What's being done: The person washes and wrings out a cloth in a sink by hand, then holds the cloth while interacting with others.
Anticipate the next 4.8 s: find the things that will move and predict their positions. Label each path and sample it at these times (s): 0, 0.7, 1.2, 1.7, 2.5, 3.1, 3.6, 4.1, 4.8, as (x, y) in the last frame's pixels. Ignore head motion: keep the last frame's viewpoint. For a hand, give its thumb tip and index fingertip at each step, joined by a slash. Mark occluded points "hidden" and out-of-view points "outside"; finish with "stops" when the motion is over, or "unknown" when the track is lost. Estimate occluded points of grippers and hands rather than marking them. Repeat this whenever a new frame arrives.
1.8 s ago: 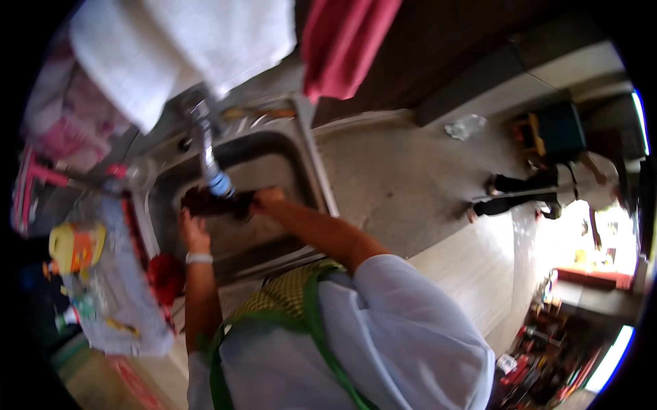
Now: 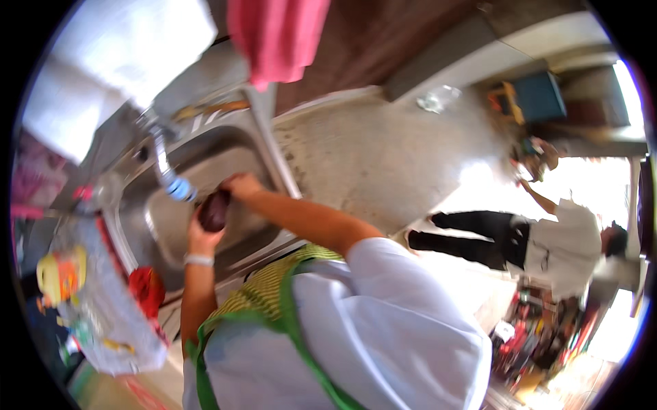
dark brown cloth: (214, 210) (211, 199) (205, 224) (216, 209) (245, 223) (222, 204) (222, 207) (211, 209) (206, 213)
left hand: (205, 199)/(211, 194) (195, 205)/(208, 199) (198, 206)/(209, 199) (214, 201)/(216, 199) (230, 211)/(228, 206) (201, 199)/(212, 192) (198, 197)/(208, 188) (196, 210)/(199, 202) (177, 204)/(193, 191)
right hand: (223, 185)/(222, 185) (196, 216)/(194, 209) (202, 208)/(206, 200) (217, 200)/(214, 197) (238, 205)/(238, 210) (237, 191)/(235, 182) (224, 204)/(229, 190) (213, 200)/(216, 193) (228, 235)/(223, 232)

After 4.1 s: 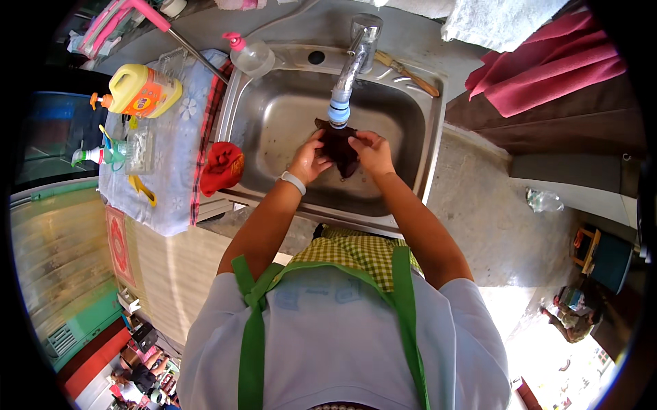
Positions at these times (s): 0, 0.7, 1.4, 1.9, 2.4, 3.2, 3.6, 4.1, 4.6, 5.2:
dark brown cloth: (339, 147) (334, 146) (344, 140) (345, 144) (346, 153) (343, 168) (342, 157) (347, 162) stops
left hand: (324, 136)/(329, 132) (314, 119)/(336, 119) (309, 145)/(304, 140) (329, 126)/(340, 131) (342, 134)/(353, 139) (320, 152)/(320, 150) (304, 148)/(297, 140) (318, 176)/(326, 158) (212, 292)/(205, 288) (192, 388)/outside
right hand: (350, 141)/(354, 138) (340, 179)/(337, 173) (360, 138)/(357, 129) (359, 144)/(358, 132) (342, 138)/(353, 129) (372, 156)/(371, 155) (378, 158)/(379, 150) (375, 164)/(369, 161) (365, 180)/(361, 176) (369, 177)/(367, 175)

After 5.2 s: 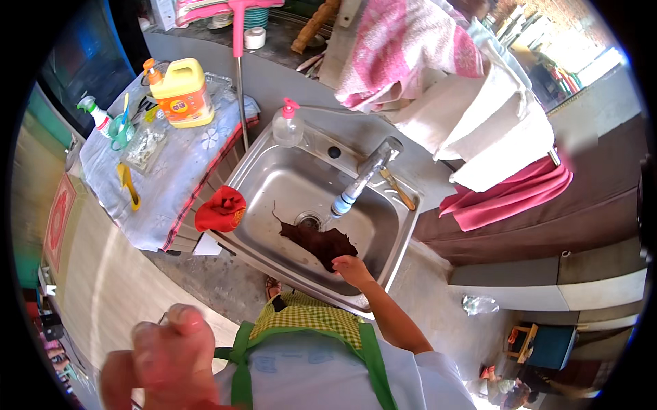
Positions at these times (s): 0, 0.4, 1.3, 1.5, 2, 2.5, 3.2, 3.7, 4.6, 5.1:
dark brown cloth: (321, 243) (314, 238) (307, 249) (317, 255) (311, 234) (309, 232) (315, 221) (318, 230) (324, 235) (326, 232)
left hand: (245, 409)/outside (175, 353)/(129, 306) (278, 318)/(276, 309) (280, 330)/(278, 321) (269, 330)/(265, 323) (300, 286)/(292, 278) (301, 238)/(296, 233) (295, 224)/(302, 222) (313, 237)/(318, 236) (315, 231)/(315, 236)
right hand: (336, 263)/(333, 261) (326, 253)/(323, 250) (333, 253)/(329, 249) (346, 254)/(341, 251) (335, 220)/(331, 215) (310, 216)/(305, 217) (313, 197)/(303, 199) (322, 212)/(309, 220) (316, 222)/(317, 224) (324, 212)/(319, 218)

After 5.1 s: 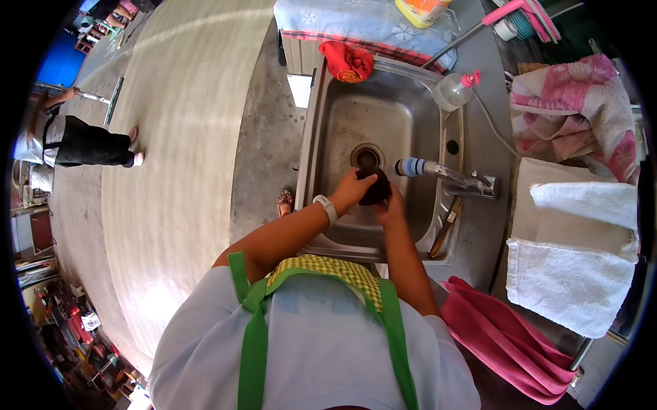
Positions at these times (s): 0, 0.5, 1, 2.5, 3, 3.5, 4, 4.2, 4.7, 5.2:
dark brown cloth: (375, 187) (374, 188) (377, 168) (371, 190) (387, 193) (381, 209) (368, 189) (369, 175) (373, 173) (374, 172)
left hand: (374, 169)/(368, 174) (356, 178)/(362, 184) (364, 162)/(366, 163) (373, 165)/(382, 170) (387, 188)/(387, 180) (382, 212)/(385, 204) (358, 165)/(359, 163) (349, 143)/(351, 138) (341, 131)/(340, 125) (360, 169)/(358, 159)
right hand: (392, 179)/(385, 177) (401, 172)/(390, 171) (405, 162)/(388, 151) (381, 167)/(378, 165) (395, 174)/(379, 172) (377, 182)/(363, 184) (384, 183)/(378, 180) (396, 186)/(392, 184) (416, 177)/(413, 181) (412, 180)/(415, 183)

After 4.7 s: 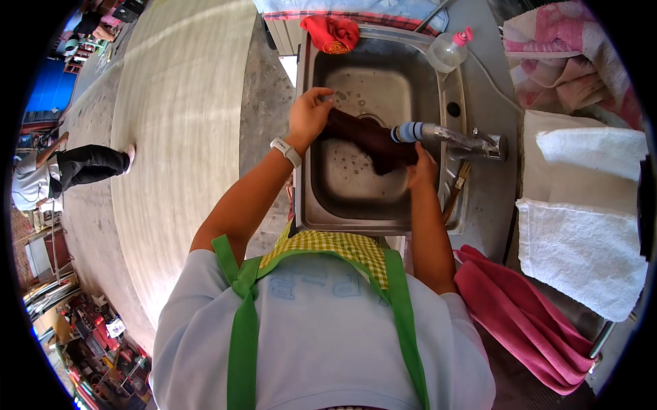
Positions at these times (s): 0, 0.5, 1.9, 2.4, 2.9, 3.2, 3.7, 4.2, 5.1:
dark brown cloth: (372, 138) (373, 138) (371, 149) (380, 138) (359, 151) (363, 146) (370, 136) (358, 153) (381, 150)
left hand: (331, 98)/(330, 92) (357, 136)/(355, 126) (377, 140)/(384, 139) (370, 130)/(367, 124) (369, 132)/(373, 143) (372, 140)/(375, 148) (367, 137)/(373, 140) (366, 165)/(371, 165) (392, 139)/(391, 147)
right hand: (418, 140)/(416, 144) (415, 143)/(419, 147) (393, 144)/(385, 144) (403, 141)/(400, 137) (377, 148)/(380, 146) (358, 136)/(364, 138) (370, 150)/(374, 152) (386, 150)/(386, 151) (377, 143)/(372, 145)

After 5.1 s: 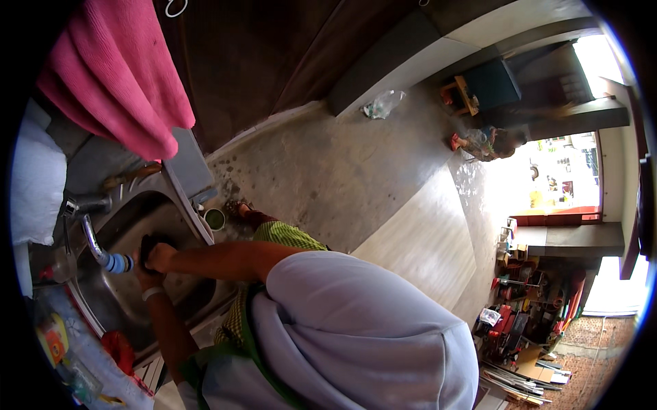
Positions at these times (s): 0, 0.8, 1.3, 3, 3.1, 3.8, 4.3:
dark brown cloth: (151, 250) (144, 272) (142, 271) (160, 272) (161, 264) (155, 266) (156, 251)
left hand: (137, 248)/(146, 239) (143, 260)/(149, 250) (144, 264)/(151, 254) (141, 279)/(142, 264) (141, 287)/(142, 273) (152, 293)/(153, 295) (140, 262)/(148, 255)
right hand: (147, 262)/(152, 263) (148, 275)/(145, 265) (147, 274)/(145, 265) (166, 258)/(155, 245) (162, 262)/(151, 249) (143, 237)/(139, 238) (143, 234)/(141, 237)

